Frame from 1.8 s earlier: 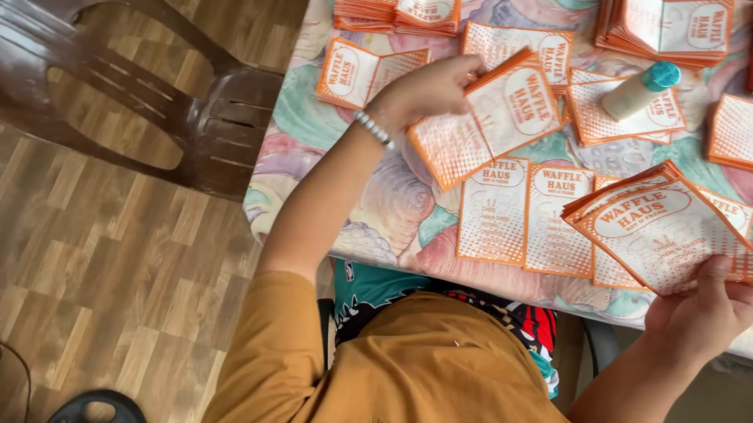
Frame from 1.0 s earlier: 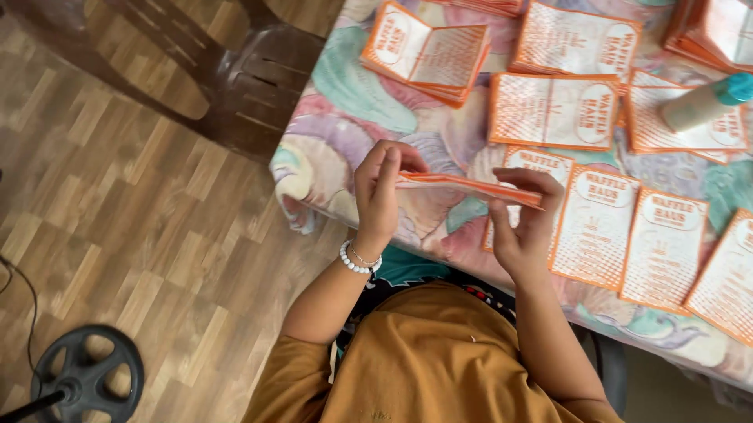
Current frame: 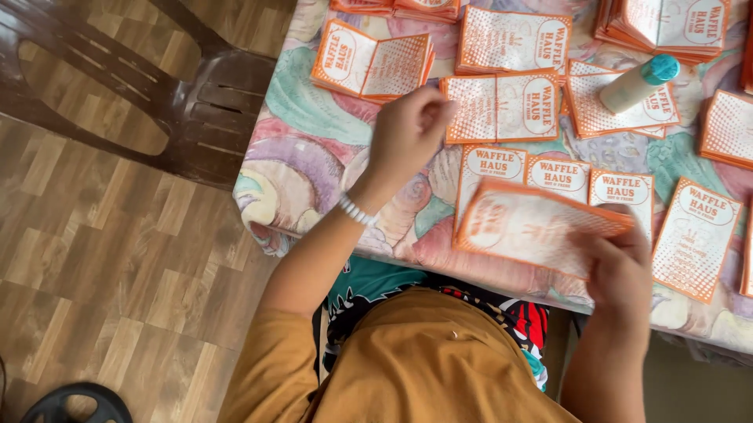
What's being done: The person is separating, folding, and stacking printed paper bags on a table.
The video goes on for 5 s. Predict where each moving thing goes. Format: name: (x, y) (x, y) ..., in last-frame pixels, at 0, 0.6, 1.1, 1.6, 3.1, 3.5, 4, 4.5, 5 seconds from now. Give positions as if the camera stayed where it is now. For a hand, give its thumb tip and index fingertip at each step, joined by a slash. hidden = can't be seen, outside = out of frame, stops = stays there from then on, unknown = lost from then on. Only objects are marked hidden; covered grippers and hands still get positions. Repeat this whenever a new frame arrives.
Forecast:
rubber-banded bundle of orange paper bags: (501, 108) (514, 106) (513, 104) (506, 112) (506, 126) (532, 161) (543, 176) (493, 171) (496, 177)
loose stack of orange paper bags: (541, 229) (631, 118) (639, 109) (588, 109) (571, 37) stops
left hand: (454, 106)/(450, 111) (506, 81)/(498, 93) (495, 94)/(498, 79) (499, 91)/(487, 105) (489, 130)/(510, 110) (496, 135)/(535, 133) (519, 148)/(486, 99) (513, 199)/(500, 160) (530, 221)/(510, 152)
right hand: (577, 237)/(591, 224) (644, 140)/(662, 114) (655, 138)/(686, 117) (611, 132)/(630, 114) (615, 163)/(582, 97) (588, 182)/(576, 149) (620, 207)/(590, 198) (528, 224)/(522, 219) (536, 233)/(535, 222)

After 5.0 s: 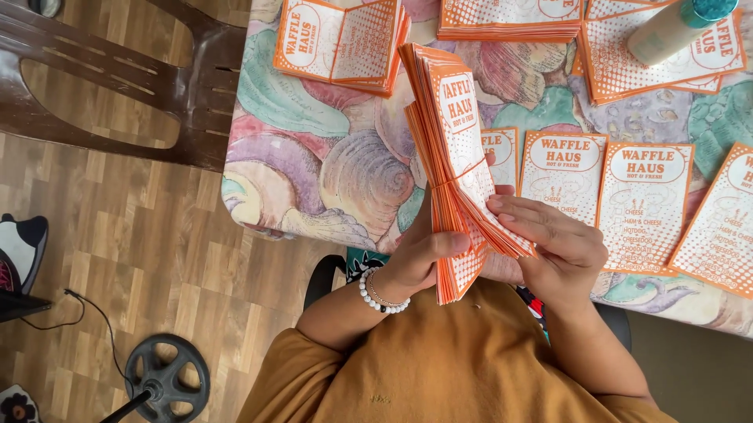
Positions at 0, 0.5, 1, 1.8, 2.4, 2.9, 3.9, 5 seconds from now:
rubber-banded bundle of orange paper bags: (453, 176) (474, 178) (476, 181) (459, 179) (462, 175) (458, 174) (465, 62) (484, 92)
loose stack of orange paper bags: hidden hidden hidden hidden hidden hidden (647, 246) (458, 209)
left hand: (479, 236)/(471, 143) (444, 253)/(479, 204) (440, 251)/(470, 208) (470, 238)/(460, 134) (451, 239)/(453, 144) (456, 227)/(453, 134) (429, 143)/(472, 62) (410, 243)/(439, 125)
right hand: (500, 239)/(501, 224) (542, 233)/(544, 219) (545, 252)/(524, 237) (548, 223)/(523, 209) (511, 207)/(519, 183) (512, 211)/(485, 212) (720, 308)/(708, 282) (541, 241)/(523, 222)

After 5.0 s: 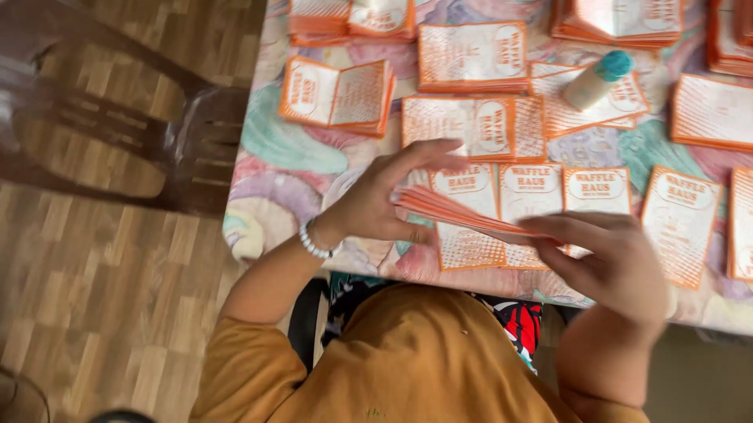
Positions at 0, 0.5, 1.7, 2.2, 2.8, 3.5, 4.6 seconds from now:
loose stack of orange paper bags: (471, 216) (359, 198) (341, 228) (337, 225) (303, 255) (333, 269) (316, 265)
orange Waffle Haus paper bag: hidden hidden hidden hidden hidden (299, 264) (277, 240)
left hand: (436, 246)/(454, 145) (337, 215)/(319, 188) (277, 283)/(237, 208) (338, 231)/(328, 208) (303, 260)/(295, 249) (330, 272)/(325, 261) (320, 269)/(311, 257)
right hand: (540, 241)/(523, 226) (405, 205)/(402, 158) (377, 221)/(376, 223) (382, 226)/(378, 224) (385, 202)/(396, 177) (377, 239)/(374, 222) (364, 268)/(369, 244)

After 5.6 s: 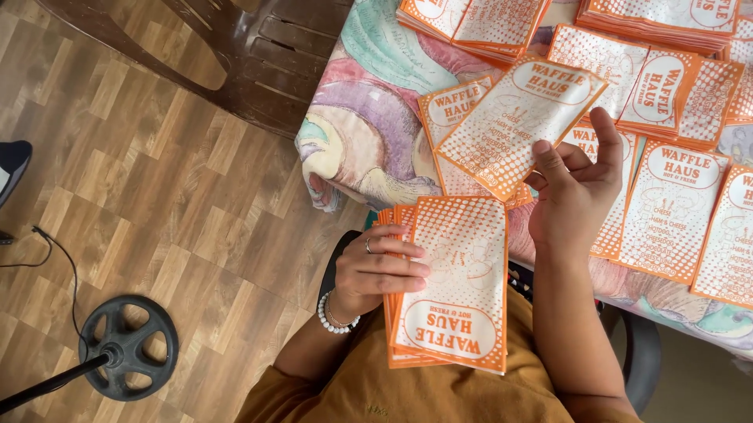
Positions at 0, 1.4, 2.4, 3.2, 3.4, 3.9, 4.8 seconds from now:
loose stack of orange paper bags: (449, 282) (441, 289) (441, 289) (443, 289) (427, 312) (364, 198) (394, 240)
orange Waffle Haus paper bag: (520, 127) (500, 135) (496, 135) (497, 135) (517, 136) (476, 148) (472, 149)
left hand: (401, 275)/(423, 287) (395, 290)/(421, 297) (394, 292)/(420, 298) (397, 294)/(422, 300) (389, 307)/(412, 313) (354, 213)/(347, 196) (393, 238)/(382, 222)
right hand: (542, 143)/(593, 115) (522, 146)/(575, 113) (519, 147)/(573, 113) (521, 146)/(573, 112) (546, 140)/(598, 110) (515, 160)/(518, 120) (468, 243)/(465, 251)

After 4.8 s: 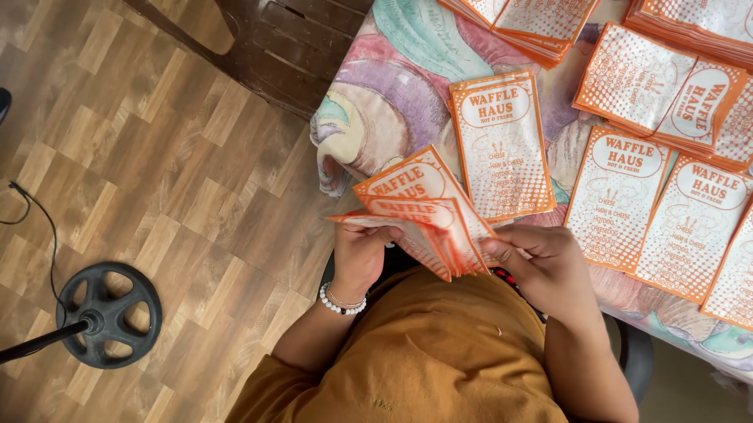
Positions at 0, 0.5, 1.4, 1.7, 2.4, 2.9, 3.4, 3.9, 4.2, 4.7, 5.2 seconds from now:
loose stack of orange paper bags: (406, 233) (391, 212) (407, 211) (383, 216) (406, 207) (393, 256) (402, 191) (408, 192) (403, 183) (490, 296) (459, 342)
orange Waffle Haus paper bag: (433, 200) (503, 145) (529, 124) hidden hidden hidden hidden hidden hidden hidden hidden
orange Waffle Haus paper bag: hidden hidden (480, 166) (502, 139) (515, 147) hidden hidden hidden hidden hidden hidden
orange Waffle Haus paper bag: hidden hidden hidden hidden (501, 207) (538, 150) (574, 167) stops
orange Waffle Haus paper bag: hidden hidden hidden hidden hidden hidden hidden (478, 195) (480, 183) (584, 104) (556, 119)
left hand: (404, 231)/(394, 214) (373, 206)/(367, 183) (396, 209)/(390, 188) (376, 214)/(364, 199) (403, 204)/(396, 188) (326, 231)/(367, 226) (399, 195)/(392, 178) (403, 187)/(393, 170) (398, 182)/(385, 158) (446, 297)/(454, 289) (401, 319)/(425, 315)
right hand: (488, 244)/(483, 252) (549, 153)/(555, 160) (528, 194)/(549, 170) (539, 160)/(559, 142) (485, 223)/(488, 213) (551, 144)/(579, 131) (485, 220)/(497, 195) (514, 204)/(512, 199) (517, 207)/(525, 207) (591, 172)/(593, 162) (585, 152)/(609, 124)

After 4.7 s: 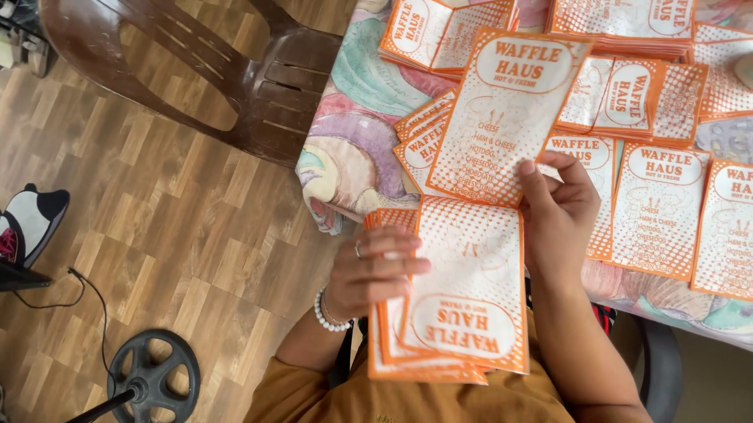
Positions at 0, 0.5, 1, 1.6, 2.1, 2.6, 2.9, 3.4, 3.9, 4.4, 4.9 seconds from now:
loose stack of orange paper bags: (447, 294) (427, 340) (381, 225) (387, 206) (384, 199) (357, 243) (377, 223) (387, 205) (392, 257) (390, 325) (386, 269)
orange Waffle Haus paper bag: (508, 118) (497, 133) (471, 153) hidden hidden hidden hidden hidden hidden hidden hidden
orange Waffle Haus paper bag: hidden hidden (428, 210) (460, 166) hidden hidden hidden hidden hidden hidden hidden
orange Waffle Haus paper bag: hidden hidden hidden hidden (430, 159) (466, 145) (466, 167) stops
orange Waffle Haus paper bag: hidden hidden hidden hidden hidden hidden hidden (423, 194) (469, 146) (547, 121) (423, 219)
left hand: (407, 300)/(416, 293) (373, 326)/(395, 320) (375, 221)/(364, 198) (380, 208)/(368, 187) (378, 199)/(368, 186) (346, 231)/(341, 224) (366, 217)/(356, 200) (385, 201)/(377, 188) (370, 271)/(371, 245) (362, 294)/(382, 297) (369, 235)/(375, 231)
right hand: (533, 173)/(535, 164) (530, 157)/(546, 129) (454, 234)/(457, 201) (457, 204)/(469, 174) (468, 181)/(484, 160) (490, 155)/(510, 139) (459, 192)/(480, 157) (446, 224)/(459, 205) (488, 177)/(512, 151) (544, 153)/(569, 158) (451, 249)/(468, 231)

